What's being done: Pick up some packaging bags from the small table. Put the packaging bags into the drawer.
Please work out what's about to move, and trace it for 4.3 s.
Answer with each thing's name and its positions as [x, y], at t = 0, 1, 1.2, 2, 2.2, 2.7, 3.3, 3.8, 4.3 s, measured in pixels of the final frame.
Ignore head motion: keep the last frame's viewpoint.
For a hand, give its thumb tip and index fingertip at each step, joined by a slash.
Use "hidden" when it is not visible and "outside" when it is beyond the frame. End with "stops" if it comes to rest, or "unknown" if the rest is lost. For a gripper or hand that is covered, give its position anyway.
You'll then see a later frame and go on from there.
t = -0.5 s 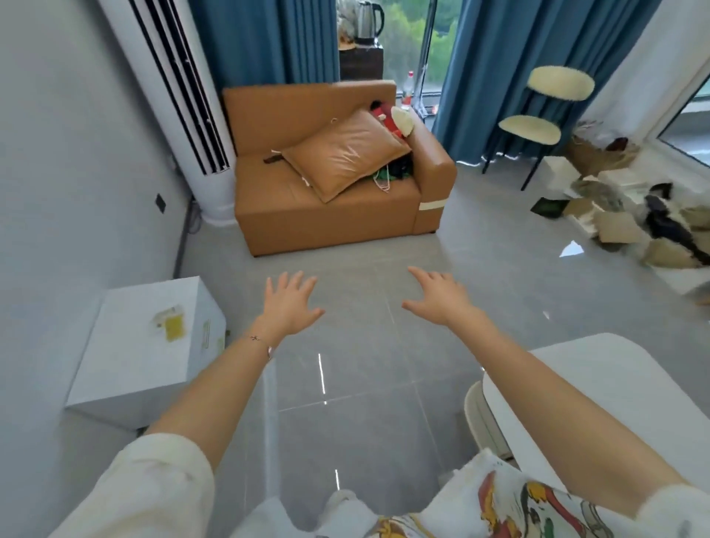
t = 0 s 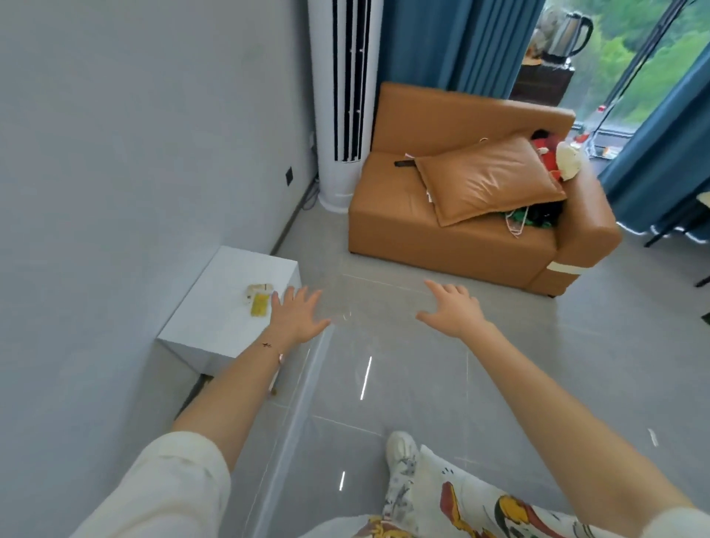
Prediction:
yellow patterned packet: [260, 304] [260, 304] [260, 304] [260, 304] [260, 304] [266, 303] [235, 297] [235, 356] [296, 522]
bunch of white and beige packets: [260, 291] [260, 291] [260, 291] [260, 291] [260, 291] [264, 288] [232, 264] [207, 296] [222, 461]
left hand: [329, 316]/[318, 287] [252, 277]/[234, 276] [243, 279]/[224, 283] [258, 304]/[240, 312] [265, 307]/[252, 314] [271, 310]/[262, 314] [239, 300]/[228, 309] [240, 359]/[231, 381] [299, 522]/outside
right hand: [416, 311]/[427, 279] [317, 213]/[307, 197] [305, 213]/[295, 200] [256, 287]/[237, 285] [259, 295]/[237, 291] [263, 290]/[257, 287] [227, 260]/[220, 257] [198, 293]/[181, 293] [207, 462]/[185, 471]

